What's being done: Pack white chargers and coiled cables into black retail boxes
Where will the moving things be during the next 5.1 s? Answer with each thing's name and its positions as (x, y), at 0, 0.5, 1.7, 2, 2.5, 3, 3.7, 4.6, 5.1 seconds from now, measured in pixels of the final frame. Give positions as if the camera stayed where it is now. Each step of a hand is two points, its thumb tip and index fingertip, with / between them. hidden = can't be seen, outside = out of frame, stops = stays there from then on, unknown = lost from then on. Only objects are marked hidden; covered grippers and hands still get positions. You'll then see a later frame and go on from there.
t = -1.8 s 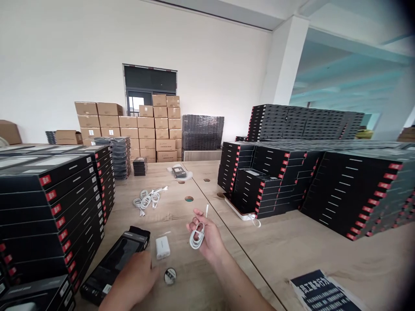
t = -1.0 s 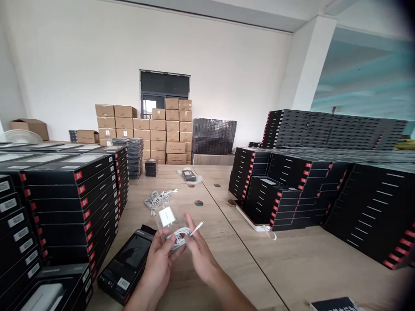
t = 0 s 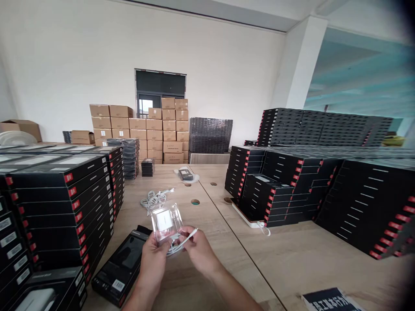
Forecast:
coiled white cable: (176, 245) (171, 247) (170, 256) (173, 262) (163, 265) (165, 262) (160, 254) (169, 266) (162, 257)
white charger in clear plastic tray: (167, 226) (163, 229) (164, 236) (169, 241) (161, 243) (159, 242) (153, 236) (166, 243) (155, 237)
left hand: (176, 234)/(172, 228) (171, 240)/(170, 225) (171, 234)/(165, 213) (177, 241)/(176, 227) (166, 240)/(165, 227) (160, 242)/(162, 220) (152, 237)/(153, 213) (171, 249)/(171, 219) (157, 238)/(155, 212)
right hand: (176, 234)/(176, 232) (171, 238)/(168, 237) (178, 227)/(174, 223) (181, 229)/(173, 227) (177, 248)/(166, 227) (177, 238)/(166, 225) (177, 233)/(176, 216) (172, 228)/(169, 219) (169, 252)/(163, 233)

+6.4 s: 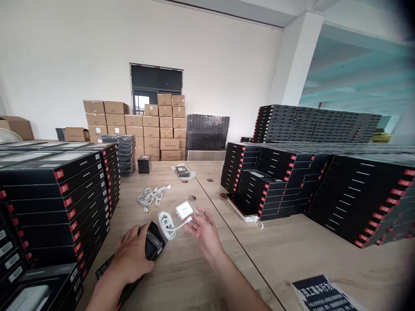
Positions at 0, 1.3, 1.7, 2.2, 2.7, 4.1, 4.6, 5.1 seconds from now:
coiled white cable: (167, 225) (178, 235) (178, 250) (179, 241) (182, 248) (180, 243) (176, 230) hidden
white charger in clear plastic tray: (180, 214) (178, 216) (171, 241) (171, 239) (171, 247) (170, 238) (169, 226) (48, 279)
black retail box with window: hidden (176, 245) (175, 240) (171, 247) (173, 251) (170, 253) (172, 240) (45, 276)
right hand: (193, 213)/(198, 208) (193, 210)/(186, 206) (192, 209)/(187, 204) (184, 220)/(185, 217) (183, 225)/(179, 224) (189, 212)/(183, 211) (174, 225)/(181, 203) unknown

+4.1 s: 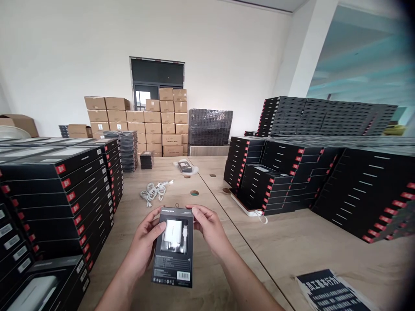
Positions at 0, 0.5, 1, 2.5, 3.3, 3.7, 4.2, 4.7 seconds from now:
coiled white cable: (184, 238) (179, 225) hidden hidden hidden hidden hidden hidden
white charger in clear plastic tray: (174, 232) (173, 220) (57, 269) hidden hidden hidden hidden hidden
black retail box with window: (174, 247) (175, 234) (48, 272) stops
black retail box with window: hidden hidden hidden hidden (153, 222) (159, 224) (154, 236) (156, 233)
left hand: (167, 221)/(165, 206) (152, 210)/(155, 203) (153, 214)/(155, 214) (173, 241)/(178, 232) (142, 213)/(147, 210) (154, 210)/(142, 201) (163, 245)/(177, 214) (162, 240)/(170, 209)
right hand: (193, 207)/(186, 206) (178, 220)/(184, 198) unknown

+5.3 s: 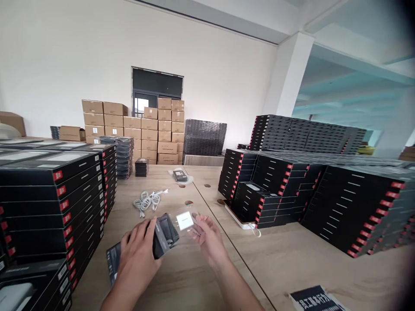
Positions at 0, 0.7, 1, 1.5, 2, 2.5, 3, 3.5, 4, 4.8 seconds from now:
black retail box with window: (143, 250) (111, 265) stops
white charger in clear plastic tray: (182, 223) (172, 260) (172, 266) (173, 272) stops
coiled white cable: hidden (143, 201) (150, 199) (152, 213) (168, 234) (175, 232) (170, 232) (169, 237) (164, 230) (172, 242)
left hand: (150, 251)/(153, 220) (171, 275)/(180, 248) (168, 257)/(172, 245) (146, 221)/(143, 215) (167, 231)/(168, 235) (173, 240)/(174, 241) (169, 233)/(169, 241) (171, 236)/(166, 245) (166, 229)/(165, 238) (172, 241)/(170, 246)
right hand: (196, 217)/(199, 221) (169, 214)/(169, 218) (153, 204)/(156, 201) (171, 212)/(171, 214) (179, 228)/(175, 232) (193, 217)/(187, 222) (184, 225)/(184, 239) (181, 231)/(177, 221) (198, 217)/(195, 223) (181, 236)/(181, 242)

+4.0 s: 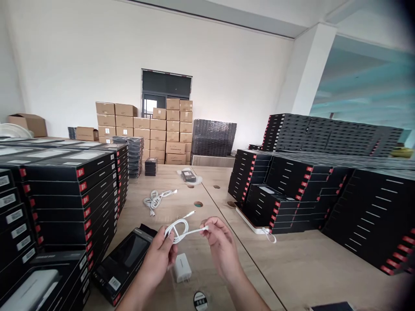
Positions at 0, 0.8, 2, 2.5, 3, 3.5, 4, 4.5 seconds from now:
white charger in clear plastic tray: (185, 273) (185, 273) (185, 273) (185, 273) (185, 273) (193, 266) (183, 231) (172, 225)
coiled white cable: (178, 231) (186, 244) (183, 242) (187, 243) (217, 244) (213, 237) (204, 236) (183, 241)
left hand: (179, 231)/(177, 239) (185, 243)/(182, 248) (186, 246)/(182, 251) (192, 242)/(190, 249) (183, 252)/(171, 268) (180, 276)/(179, 277) (183, 245)/(176, 235) (179, 234)/(172, 229)
right hand: (211, 220)/(208, 226) (194, 238)/(194, 244) (191, 233)/(190, 239) (190, 230)/(185, 219) (227, 215)/(217, 235) (215, 217)/(210, 224) (212, 217)/(202, 213) (187, 239)/(187, 217)

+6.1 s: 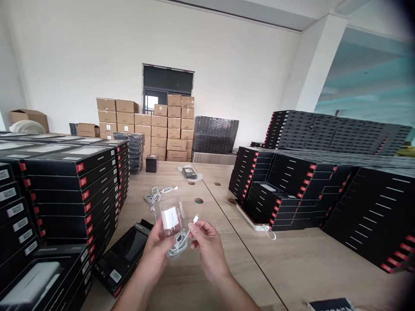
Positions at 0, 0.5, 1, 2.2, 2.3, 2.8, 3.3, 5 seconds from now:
black retail box with window: (123, 257) (123, 257) (123, 257) (123, 257) (123, 257) (123, 257) (123, 257) (132, 252)
white charger in clear plastic tray: (172, 225) (179, 230) (179, 236) (169, 232) (169, 232) (173, 234) (175, 238) (190, 242)
coiled white cable: (178, 244) (185, 249) (182, 256) (174, 252) (172, 254) (177, 255) (176, 261) (185, 262)
left hand: (179, 235)/(176, 214) (185, 240)/(183, 217) (182, 247)/(183, 219) (172, 245)/(173, 218) (170, 245)/(173, 218) (171, 248)/(176, 220) (169, 251)/(179, 225) (148, 244)/(142, 228)
right hand: (190, 223)/(192, 226) (193, 224)/(192, 213) (192, 228)/(183, 217) (185, 232)/(178, 214) (183, 236)/(178, 215) (185, 249)/(180, 216) (197, 223)/(191, 211) (202, 219)/(198, 217)

